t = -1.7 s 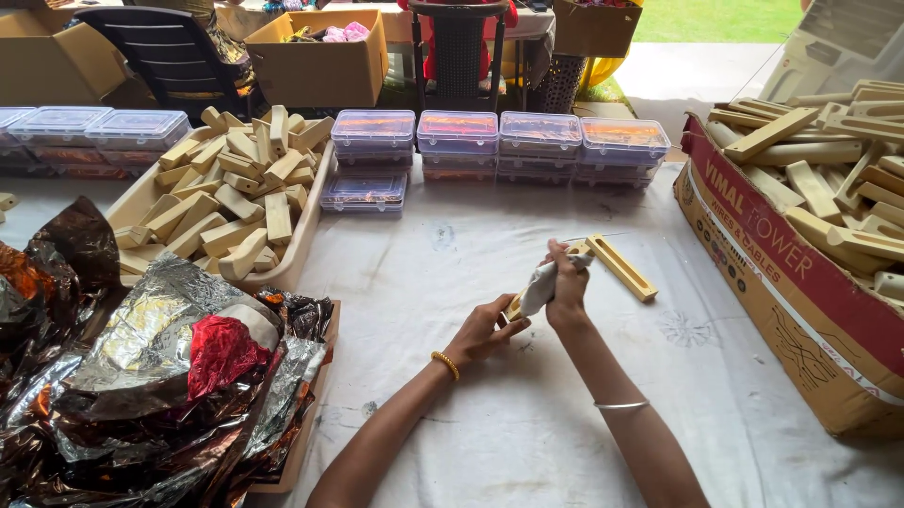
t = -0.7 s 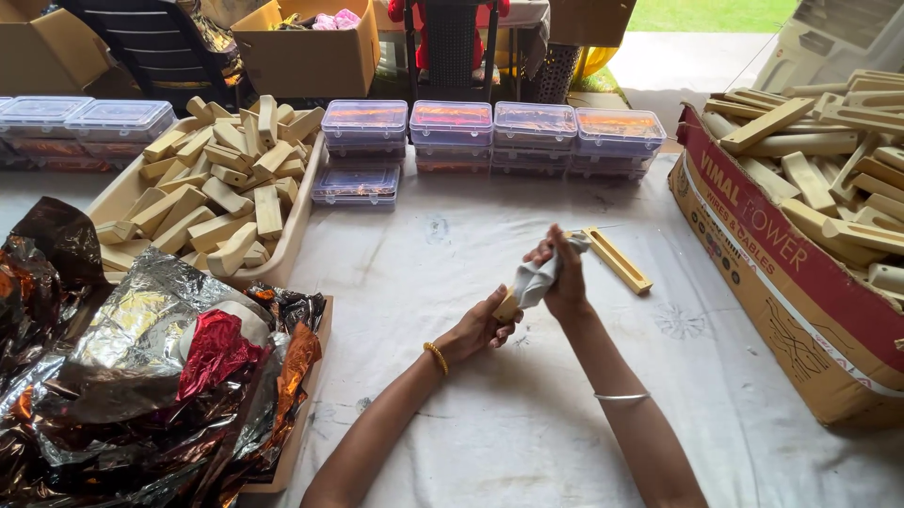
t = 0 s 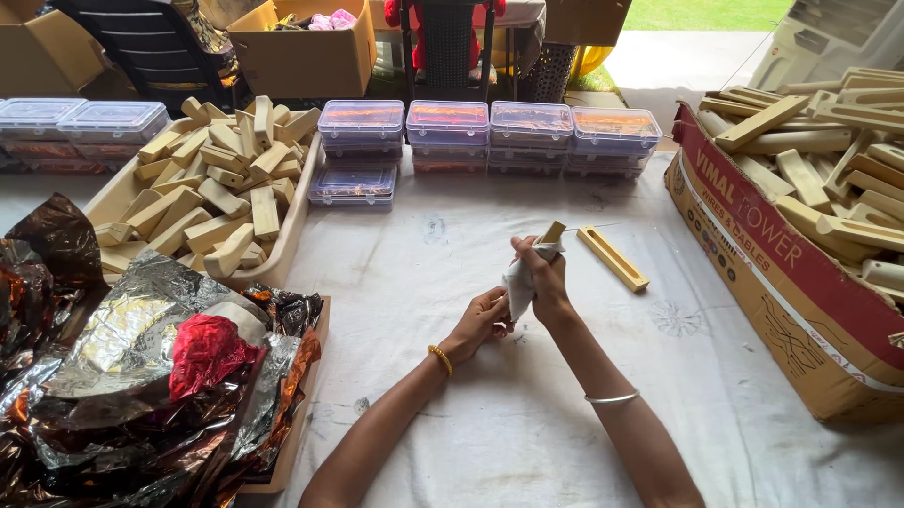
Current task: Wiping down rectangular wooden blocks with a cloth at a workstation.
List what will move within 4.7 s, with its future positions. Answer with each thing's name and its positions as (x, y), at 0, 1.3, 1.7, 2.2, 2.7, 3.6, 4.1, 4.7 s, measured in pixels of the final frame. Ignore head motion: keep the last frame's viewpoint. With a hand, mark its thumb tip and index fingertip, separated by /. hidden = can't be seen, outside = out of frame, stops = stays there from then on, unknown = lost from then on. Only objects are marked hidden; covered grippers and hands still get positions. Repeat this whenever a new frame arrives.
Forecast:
grooved rectangular wooden block: (531, 270) (529, 258) (549, 280) (532, 268) (538, 262) (545, 274) (533, 260) (533, 259)
light grey cloth: (524, 277) (517, 282) (569, 266) (515, 282) (519, 277) (548, 271) (522, 283) (520, 284)
left hand: (510, 295)/(520, 299) (509, 304)/(501, 286) (522, 303)/(521, 291) (495, 285)/(504, 304) (512, 297)/(510, 290) (524, 314)/(526, 302) (520, 308)/(515, 303) (516, 303)/(513, 301)
right hand: (515, 241)/(523, 250) (503, 252)/(508, 260) (587, 222)/(588, 236) (514, 249)/(520, 254) (515, 253)/(523, 255) (550, 236)/(554, 241) (511, 252)/(515, 263) (511, 253)/(516, 261)

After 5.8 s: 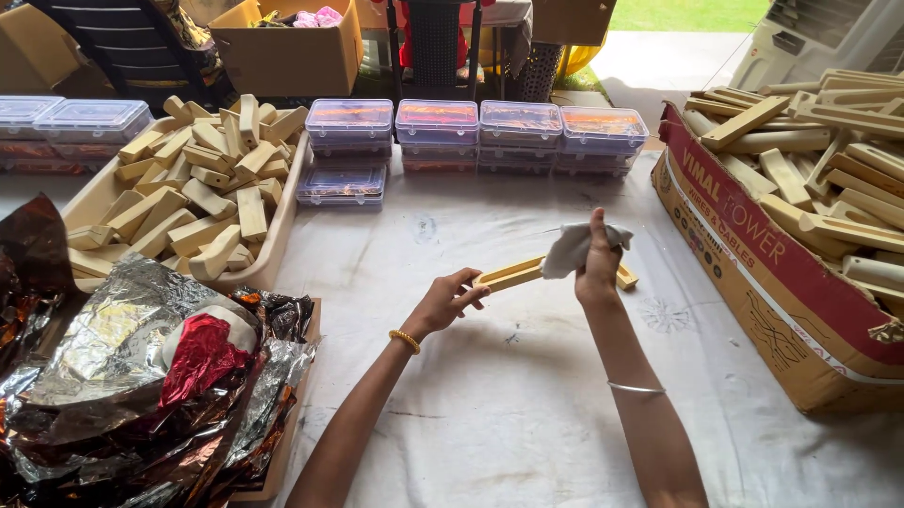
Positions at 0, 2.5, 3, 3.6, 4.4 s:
grooved rectangular wooden block: (525, 271) (520, 296) (517, 297) (525, 298) (516, 291)
light grey cloth: (572, 250) (519, 288) (504, 293) (521, 290) (518, 283)
right hand: (596, 217)/(596, 224) (533, 295)/(531, 295) (526, 296)/(525, 296) (534, 297)/(529, 299) (524, 290)/(523, 287)

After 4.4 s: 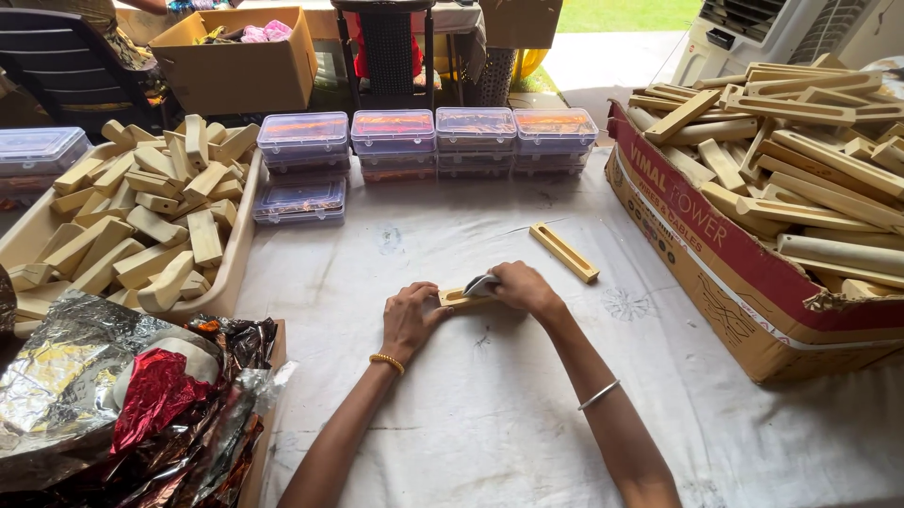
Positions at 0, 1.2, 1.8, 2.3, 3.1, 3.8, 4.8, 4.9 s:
grooved rectangular wooden block: (480, 292) (471, 285) stops
light grey cloth: (482, 285) (486, 285) (455, 288) (444, 289) (445, 288) (438, 287) (470, 280) (491, 271)
left hand: (451, 311)/(439, 295) (442, 300)/(427, 283) (435, 303)/(422, 285) (431, 301)/(426, 282) (432, 299)/(423, 283) (430, 300)/(426, 279) (433, 295)/(397, 249) (436, 297)/(411, 254)
right hand: (489, 291)/(487, 288) (488, 281)/(487, 271) (463, 300)/(458, 294) (450, 301)/(435, 271) (458, 305)/(430, 278) (444, 290)/(431, 271) (476, 279)/(466, 271) (498, 276)/(487, 270)

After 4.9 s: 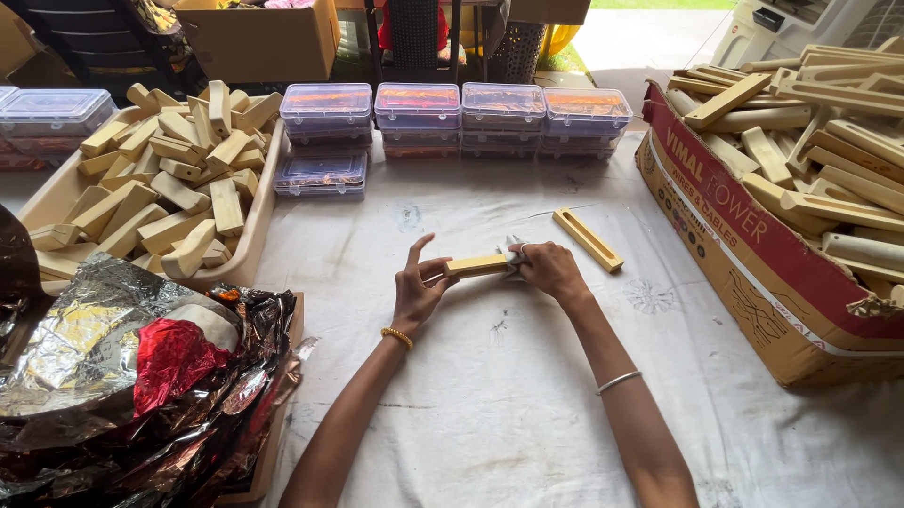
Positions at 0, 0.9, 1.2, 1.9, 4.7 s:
grooved rectangular wooden block: (489, 264) (465, 253) (417, 230) (484, 253) (463, 262)
light grey cloth: (514, 255) (495, 268) (456, 251) (508, 235) (470, 252)
left hand: (457, 278)/(434, 233) (439, 253)/(421, 240) (421, 231)/(433, 221) (470, 247)/(492, 264) unknown
right hand: (521, 261)/(510, 254) (499, 264)/(491, 244) (458, 261)/(451, 247) (506, 218)/(510, 210) (460, 280)/(463, 246)

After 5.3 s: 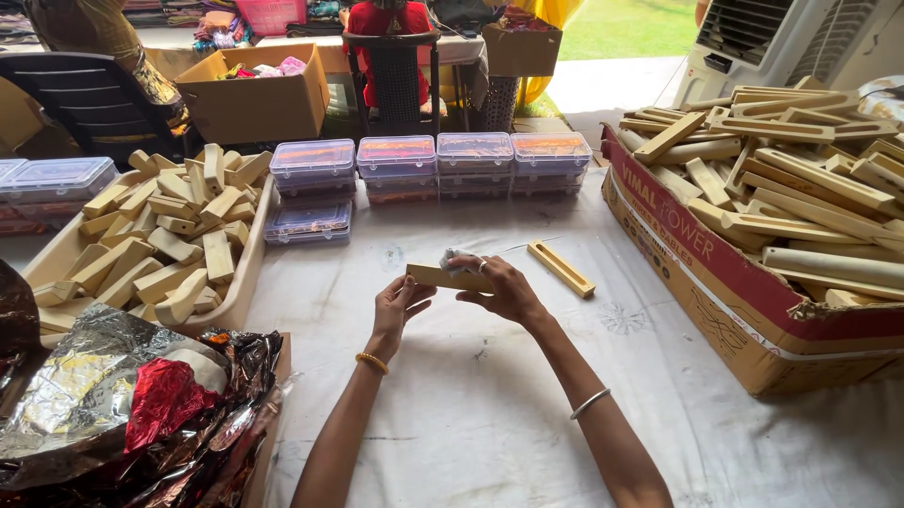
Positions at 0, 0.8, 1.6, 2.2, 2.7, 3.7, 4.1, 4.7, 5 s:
grooved rectangular wooden block: (452, 279) (462, 290) (461, 293) (463, 292) (468, 293) (471, 299) stops
light grey cloth: (455, 262) (487, 272) (424, 303) (448, 296) (500, 290) (499, 297) (468, 308) (489, 295) (470, 315)
left hand: (410, 277)/(424, 274) (436, 302)/(431, 289) (433, 310)/(432, 296) (436, 311)/(435, 294) (436, 305)/(434, 290) (447, 328)/(444, 299) stops
right hand: (457, 293)/(451, 261) (500, 284)/(493, 267) (438, 305)/(426, 288) (460, 295)/(450, 282) (500, 286)/(492, 274) (495, 293)/(488, 287) (477, 305)/(469, 300) (497, 296)/(497, 292) (469, 307)/(463, 300)

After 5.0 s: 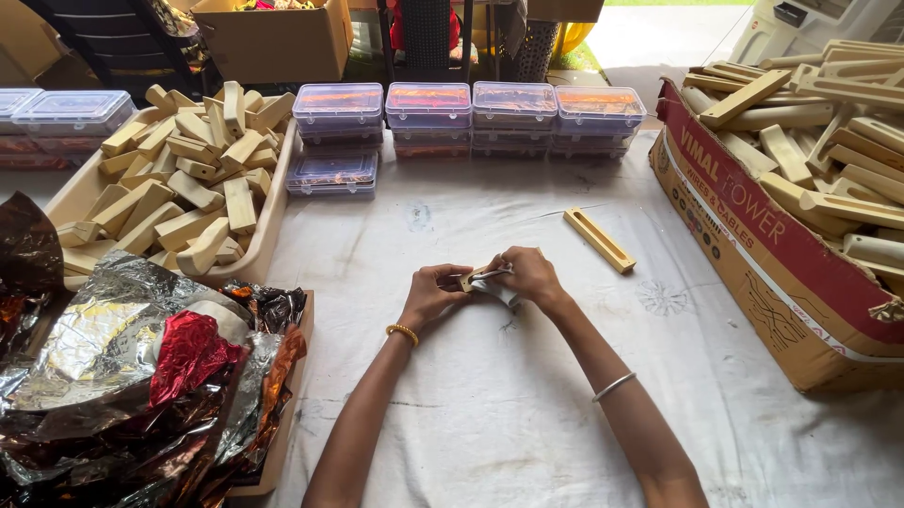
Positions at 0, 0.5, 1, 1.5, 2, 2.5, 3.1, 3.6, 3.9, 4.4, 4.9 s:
light grey cloth: (499, 286) (496, 291) (522, 247) (501, 260) (478, 267) (515, 268) (499, 275) (471, 271) (517, 254) (462, 268) (518, 270)
left hand: (470, 297)/(470, 268) (468, 296)/(469, 268) (473, 293)/(468, 261) (470, 288)/(448, 242) (466, 287)/(453, 241) (466, 279)/(448, 234) (455, 281)/(446, 245) (451, 279)/(453, 261) (457, 282)/(454, 264) (441, 272)/(449, 259) (465, 283)/(455, 261)
right hand: (498, 279)/(492, 270) (487, 285)/(483, 274) (524, 242)/(527, 229) (475, 275)/(476, 247) (452, 289)/(461, 251) (513, 252)/(505, 248) (500, 267)/(487, 251) (477, 286)/(459, 251) (503, 263)/(511, 235) (463, 284)/(454, 255) (522, 267)/(506, 254)

